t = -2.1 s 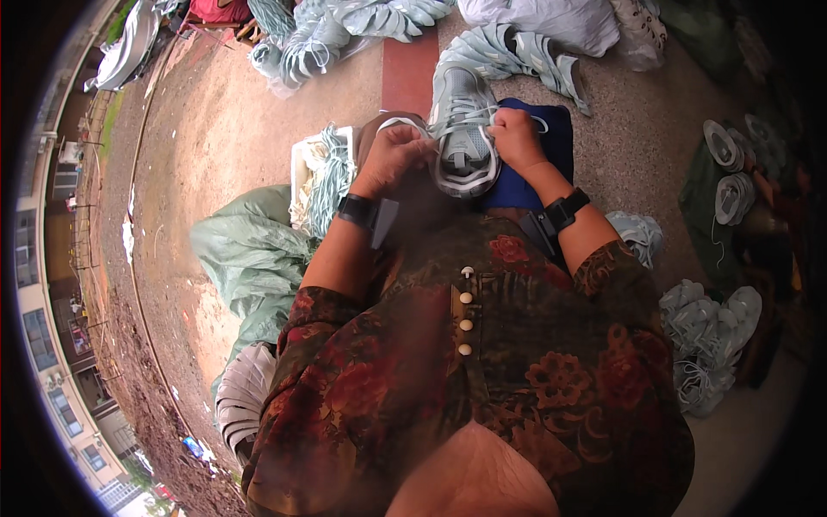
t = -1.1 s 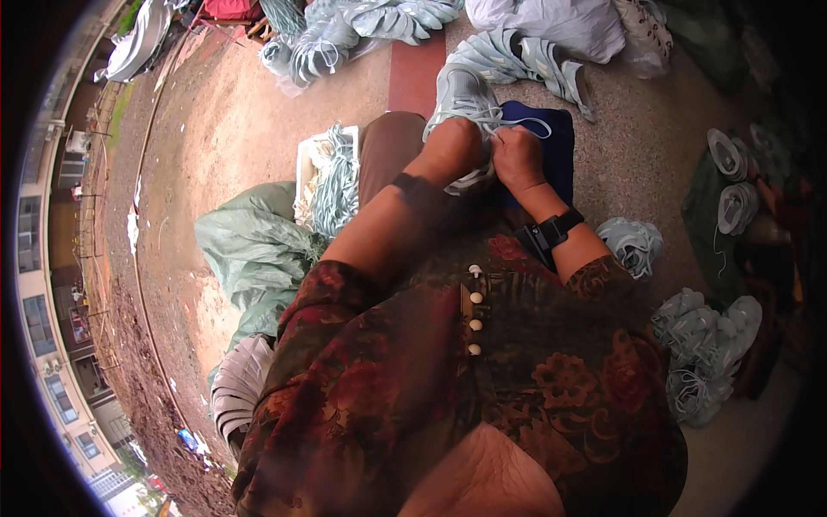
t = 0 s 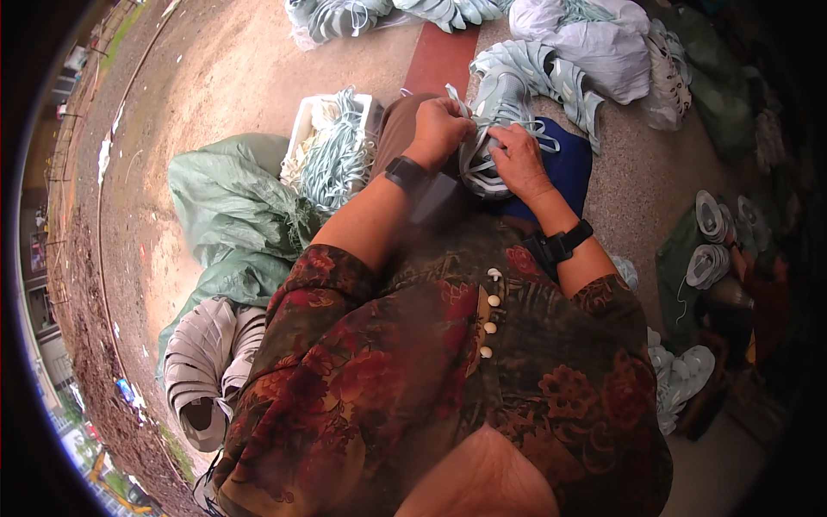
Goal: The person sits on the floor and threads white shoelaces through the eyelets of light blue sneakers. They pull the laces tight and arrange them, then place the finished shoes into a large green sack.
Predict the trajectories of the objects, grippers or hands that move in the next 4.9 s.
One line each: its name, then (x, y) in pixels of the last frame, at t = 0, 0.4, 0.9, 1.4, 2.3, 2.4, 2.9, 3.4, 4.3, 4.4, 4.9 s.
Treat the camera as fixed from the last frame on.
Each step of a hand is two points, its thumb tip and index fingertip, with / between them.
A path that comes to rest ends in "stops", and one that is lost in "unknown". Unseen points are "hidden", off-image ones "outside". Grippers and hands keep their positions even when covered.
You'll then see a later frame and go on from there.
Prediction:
light blue sneaker upper: (495, 129) (502, 121) (505, 138) (500, 132) (560, 123) (583, 126) (619, 131) (500, 119) hidden hidden hidden
light blue sneaker upper: hidden hidden hidden hidden (493, 121) (504, 122) (516, 130) (378, 56) (511, 123) (511, 123) (502, 114)
pale blue-white shoelace: (498, 120) (518, 118) (513, 129) (526, 138) hidden hidden hidden hidden hidden hidden hidden
left hand: (475, 124)/(470, 122) (484, 137)/(479, 142) (473, 132)/(468, 113) (447, 114)/(443, 102) (480, 175)/(483, 167) (485, 186)/(491, 172) (468, 174)/(478, 158) (317, 119)/(319, 91) (476, 179)/(482, 163) (467, 182)/(474, 167) (491, 184)/(494, 179)
right hand: (493, 149)/(490, 134) (497, 142)/(492, 140) (497, 193)/(500, 193) (506, 191)/(512, 176) (539, 173)/(558, 169) (560, 165)/(584, 154) (609, 156)/(626, 139) (509, 154)/(503, 147) (491, 169)/(483, 150) (513, 164)/(511, 149) (493, 137)/(518, 114)

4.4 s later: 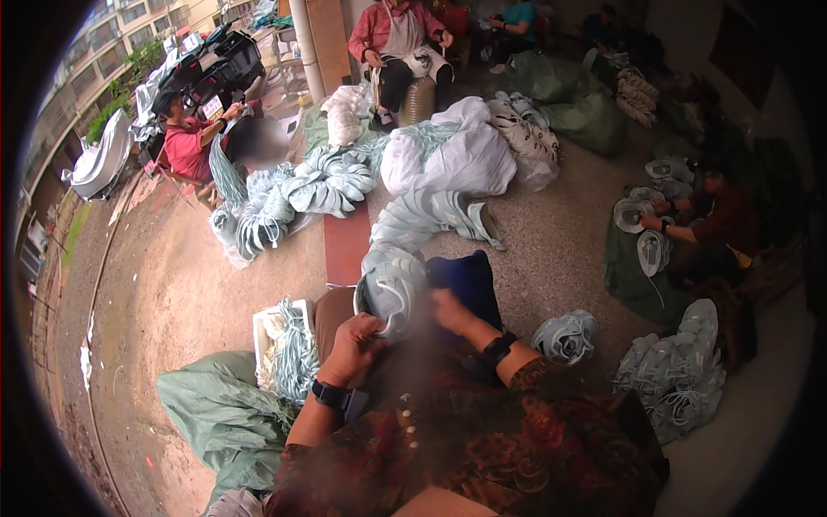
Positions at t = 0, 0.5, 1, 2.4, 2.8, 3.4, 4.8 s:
pale blue-white shoelace: hidden hidden hidden hidden (301, 360) (310, 360) (331, 323)
left hand: (386, 342)/(384, 330) (406, 334)/(406, 330) (392, 295)/(379, 277) (308, 374)/(308, 372) (308, 358)/(303, 359) (323, 321)/(325, 324) (398, 296)/(398, 290)
right hand: (423, 309)/(417, 298) (398, 297)/(409, 269) (405, 314)/(411, 281) (461, 278)/(465, 256) (473, 276)/(474, 257) (466, 264)/(464, 247) (398, 294)/(403, 297)

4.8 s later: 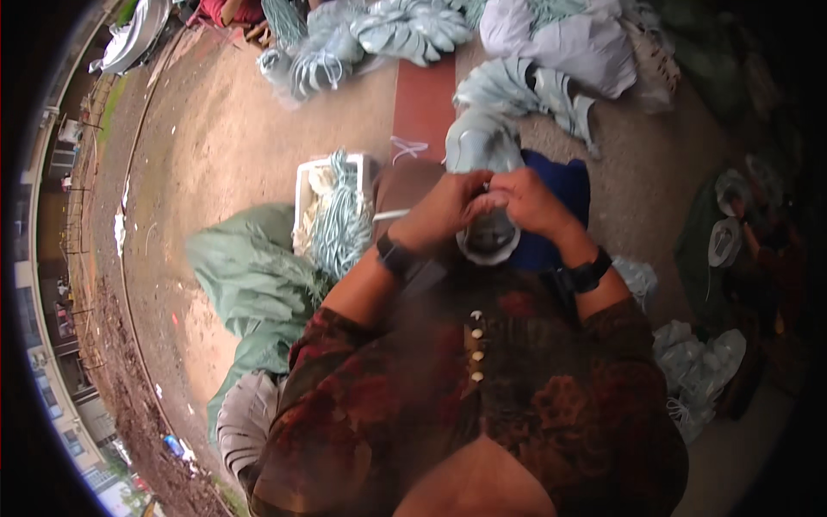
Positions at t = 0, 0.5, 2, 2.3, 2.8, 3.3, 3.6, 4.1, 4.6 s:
pale blue-white shoelace: (394, 215) (460, 168) (471, 168) (474, 168) (472, 169) (468, 166) (469, 165) (460, 173) (464, 178)
left hand: (493, 202)/(492, 190) (459, 168)/(458, 174) (457, 170)/(453, 170) (465, 169)/(460, 167) (465, 171)/(454, 165) (459, 166)/(455, 161) (454, 168)/(455, 163) (451, 126)/(450, 131) (433, 128)/(431, 121)
right hand: (490, 194)/(494, 198) (481, 169)/(496, 163) (482, 163)/(493, 163) (491, 154)/(490, 156) (483, 155)/(488, 152) (492, 162)/(490, 162) (488, 160)/(489, 159) (494, 128)/(494, 131) (518, 121)/(516, 118)

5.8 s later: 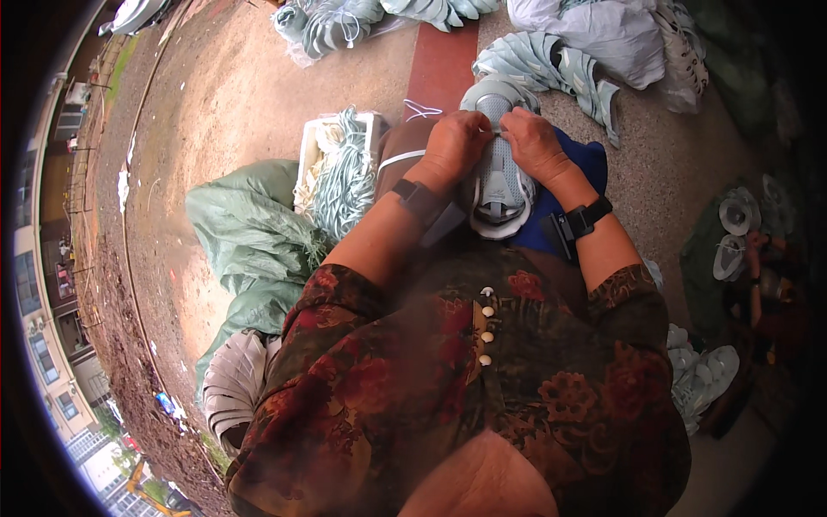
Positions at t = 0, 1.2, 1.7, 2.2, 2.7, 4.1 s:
pale blue-white shoelace: (495, 133) (472, 133) (498, 130) stops
left hand: (489, 138)/(485, 129) (428, 139)/(429, 126) (381, 140)/(384, 132) (253, 178)/(253, 171) (227, 249)/(229, 255) (477, 166)/(470, 169)
right hand: (507, 133)/(510, 130) (520, 130)/(514, 127) (594, 111)/(594, 112) (784, 245)/(784, 254) (679, 187)/(681, 199) (516, 122)/(523, 125)

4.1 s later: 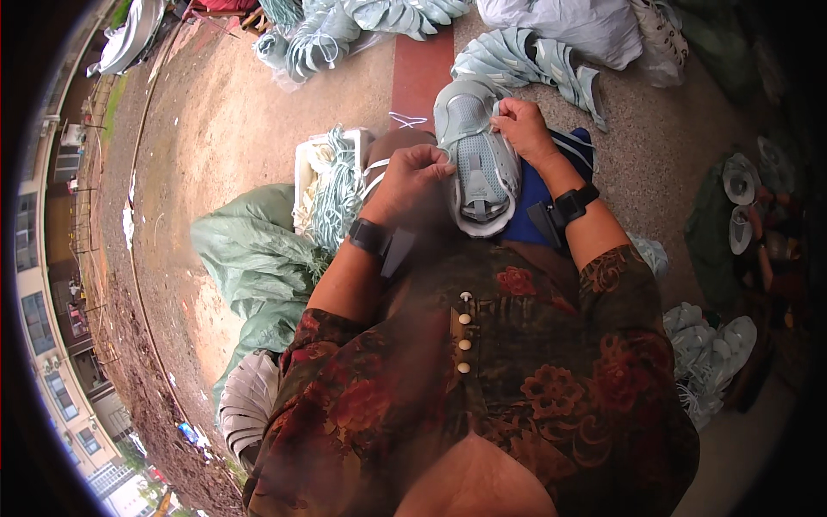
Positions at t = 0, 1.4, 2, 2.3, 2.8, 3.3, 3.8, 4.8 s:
pale blue-white shoelace: (470, 134) (491, 129) (479, 127) (482, 128) (489, 129) (490, 131) (494, 126) (460, 126)
left hand: (454, 168)/(449, 172) (456, 166)/(460, 156) (456, 154)/(451, 150) (481, 134)/(477, 128) (488, 141)/(484, 140) (482, 156)/(489, 148) (488, 137)/(484, 141) (453, 126)/(452, 124)
right hand: (491, 120)/(497, 122) (486, 123)/(494, 125) (487, 139)/(491, 135) (491, 134)/(492, 130) (499, 135)/(499, 134) (500, 130)/(499, 129) (500, 132)/(498, 133) (476, 134)/(472, 126)

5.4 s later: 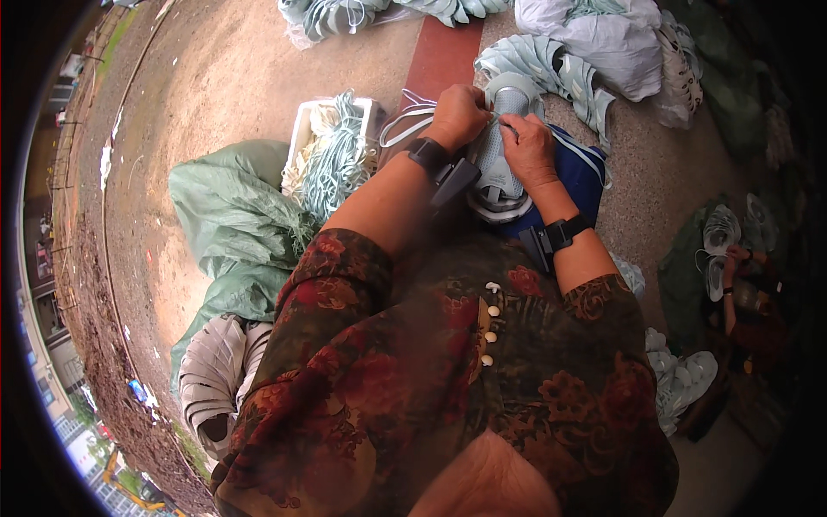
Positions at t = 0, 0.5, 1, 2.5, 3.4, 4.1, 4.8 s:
pale blue-white shoelace: (495, 119) (494, 115) (492, 117) (552, 131) (548, 138) (517, 138) (515, 148)
left hand: (486, 113)/(483, 110) (489, 116)/(482, 116) (486, 127)/(485, 122) (510, 185)/(524, 170) (511, 175)/(512, 170) (513, 135)/(517, 131) (515, 151)/(515, 146)
right hand: (504, 127)/(502, 118) (496, 125)/(501, 122) (497, 125)/(502, 118) (624, 120)/(618, 119) (585, 149)/(586, 143) (520, 139)/(525, 145) (512, 156)/(507, 159)

